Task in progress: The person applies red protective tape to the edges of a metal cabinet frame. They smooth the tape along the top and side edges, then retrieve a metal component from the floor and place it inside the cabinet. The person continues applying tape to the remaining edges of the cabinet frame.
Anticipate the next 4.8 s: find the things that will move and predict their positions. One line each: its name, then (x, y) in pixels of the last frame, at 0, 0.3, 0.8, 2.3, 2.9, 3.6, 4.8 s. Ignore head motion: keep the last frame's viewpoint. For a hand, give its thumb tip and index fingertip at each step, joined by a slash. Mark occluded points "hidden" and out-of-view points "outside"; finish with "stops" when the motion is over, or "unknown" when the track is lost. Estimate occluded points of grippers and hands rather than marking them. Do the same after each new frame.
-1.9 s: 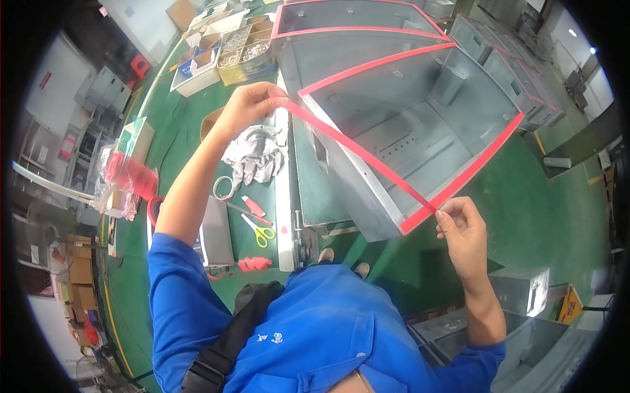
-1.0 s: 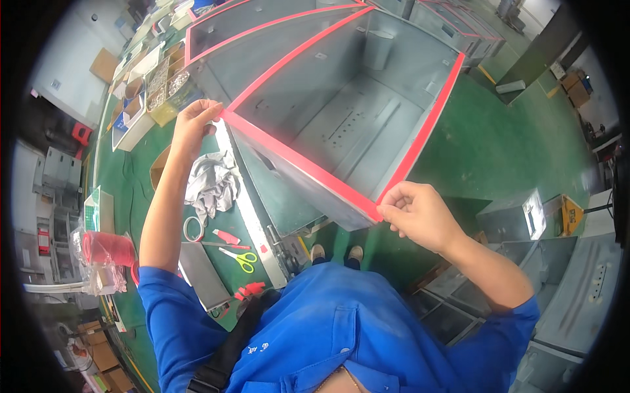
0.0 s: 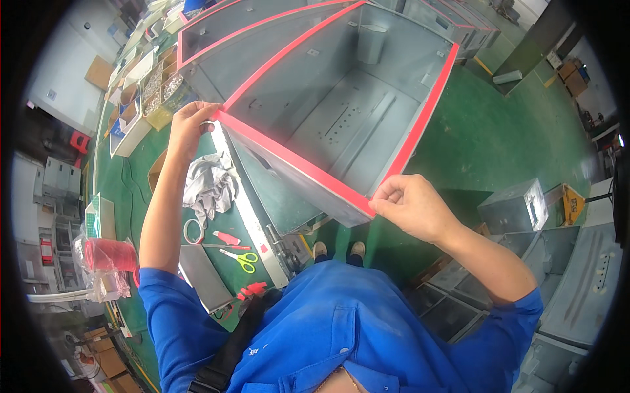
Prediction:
red tape strip: (293, 159) (294, 159) (293, 159) (285, 148) (285, 148) (303, 152) (290, 154)
left hand: (214, 105)/(216, 108) (214, 106)/(217, 107) (214, 106)/(217, 109) (230, 108)/(229, 109) (231, 110)/(229, 110) (214, 103)/(222, 102) (220, 107)/(231, 107)

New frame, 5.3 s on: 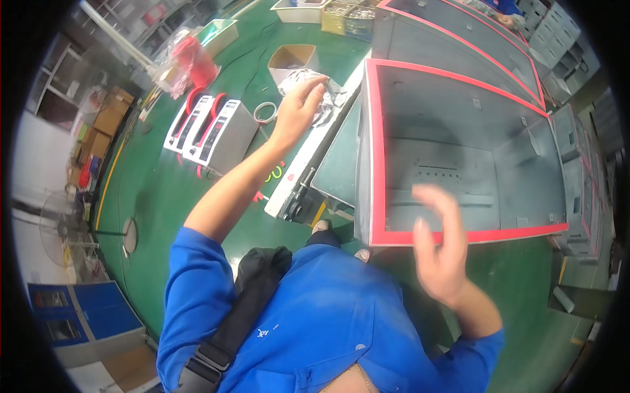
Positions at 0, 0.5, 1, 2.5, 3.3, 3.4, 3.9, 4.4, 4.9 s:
gray metal cabinet frame: (458, 157) (465, 156) (465, 154) (471, 161) (463, 150) (460, 154) (449, 166) (445, 161) (434, 152)
red tape strip: (378, 149) (377, 149) (376, 147) (372, 154) (367, 51) stops
left hand: (321, 89)/(326, 79) (339, 143)/(344, 124) (351, 145)/(359, 125) (360, 162)/(384, 136) (371, 270)/(391, 267) (364, 269)/(385, 265) (359, 257)/(348, 205) (367, 241)/(351, 206) (333, 144)/(306, 109)
right hand: (420, 224)/(424, 194) (386, 86)/(366, 97) (383, 84)/(361, 96) (482, 215)/(467, 179) (337, 68)/(347, 51) (334, 80)/(341, 57) (458, 214)/(468, 183) (556, 214)/(554, 215) (528, 240)/(528, 242)

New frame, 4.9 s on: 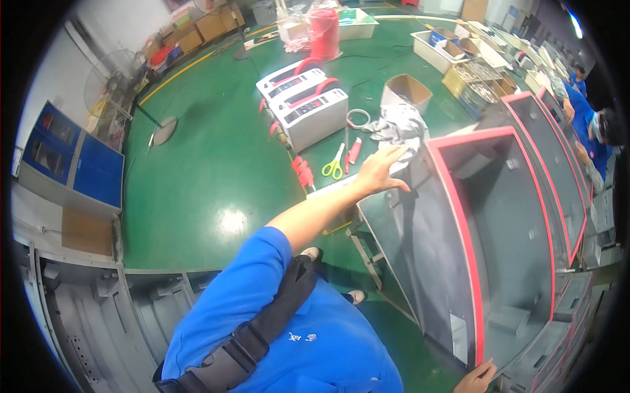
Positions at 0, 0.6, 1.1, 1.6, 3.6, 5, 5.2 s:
gray metal cabinet frame: (468, 246) (472, 262) stops
red tape strip: hidden (276, 143) (336, 281) outside (514, 350) stops
left hand: (405, 187)/(405, 146) (275, 145)/(274, 146) (329, 285)/(335, 283) (375, 367)/(379, 364) (457, 389)/(450, 392) stops
right hand: (489, 360)/(488, 362) (378, 267)/(387, 259) (340, 286)/(344, 284) outside (547, 318)/(546, 315) stops

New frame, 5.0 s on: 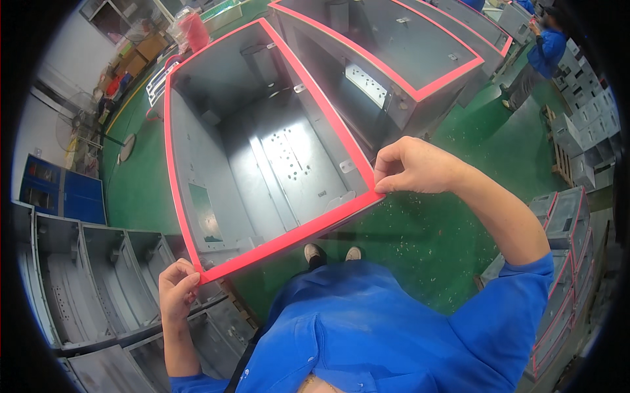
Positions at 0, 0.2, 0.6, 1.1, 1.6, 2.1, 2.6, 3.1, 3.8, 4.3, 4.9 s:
gray metal cabinet frame: (264, 152) (264, 152) (264, 152) (264, 152) (264, 152) (264, 152) (264, 152) (264, 152) (264, 152) (273, 166) (269, 155)
red tape strip: (290, 238) (290, 237) (290, 236) (297, 240) (274, 244) (272, 246) (270, 247) (271, 247) (309, 232) (278, 246) (270, 248)
left hand: (196, 276)/(192, 279) (196, 275)/(192, 279) (196, 276)/(192, 280) (195, 275)/(194, 279) (204, 264)/(206, 271) (208, 270)/(209, 275) (208, 272)/(208, 275) (209, 273)/(209, 274) (195, 266)/(195, 252) (207, 274)/(211, 263) (202, 282)/(201, 263)
right hand: (383, 187)/(387, 183) (382, 187)/(386, 183) (382, 186)/(384, 177) (392, 187)/(387, 184) (399, 184)/(399, 179) (401, 175)/(401, 171) (400, 176)/(401, 172) (401, 178)/(402, 172) (405, 175)/(403, 175) (390, 186)/(391, 183) (406, 211)/(409, 188)

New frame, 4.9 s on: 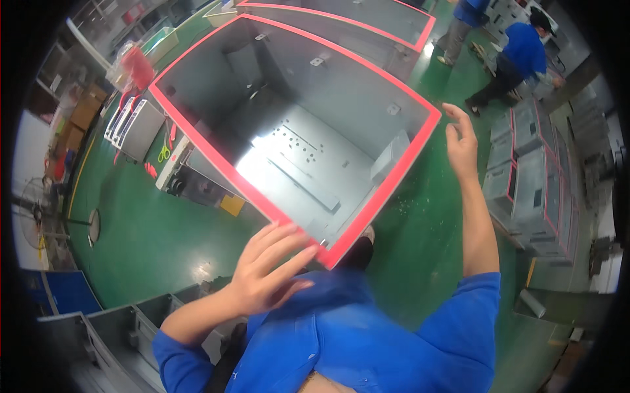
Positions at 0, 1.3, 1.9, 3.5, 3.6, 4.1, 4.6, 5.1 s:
gray metal cabinet frame: (295, 138) (294, 140) (294, 122) (293, 116) (292, 117) (294, 117) (248, 91) (250, 99)
red tape strip: (389, 185) (387, 189) (384, 104) stops
left hand: (308, 283)/(312, 251) (318, 289)/(324, 270) (239, 232)/(247, 223) (220, 111)/(226, 96) (219, 110)/(225, 97) (223, 113)/(231, 101) (156, 116)/(149, 90) (137, 136)/(157, 104)
right hand: (448, 130)/(444, 111) (419, 173)/(413, 143) (320, 287)/(324, 267) (375, 234)/(380, 212) (373, 232)/(379, 212) (378, 237)/(386, 218) (278, 161)/(291, 142) (305, 135)/(313, 141)

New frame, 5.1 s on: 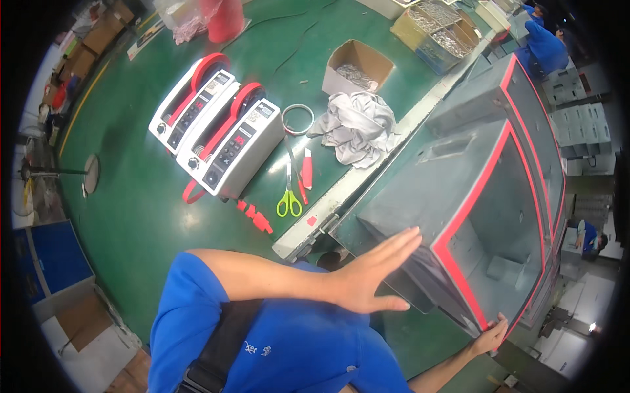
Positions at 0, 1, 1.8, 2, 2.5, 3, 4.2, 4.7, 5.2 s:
gray metal cabinet frame: (463, 226) (457, 224) (458, 242) (466, 238) (469, 240) (488, 219) (501, 163) stops
left hand: (404, 308)/(417, 238) (382, 292)/(401, 247) (392, 302)/(415, 267) (396, 308)/(427, 284) (393, 278)/(387, 230) (422, 202)/(397, 152) (406, 138)/(408, 119) (304, 333)/(304, 315) (320, 368)/(318, 359)
right hand: (505, 321)/(500, 314) (456, 311)/(460, 302) (486, 354)/(502, 348) (488, 352)/(504, 345) (494, 350)/(498, 335) (499, 331)/(502, 315) (518, 264)/(527, 241) outside outside

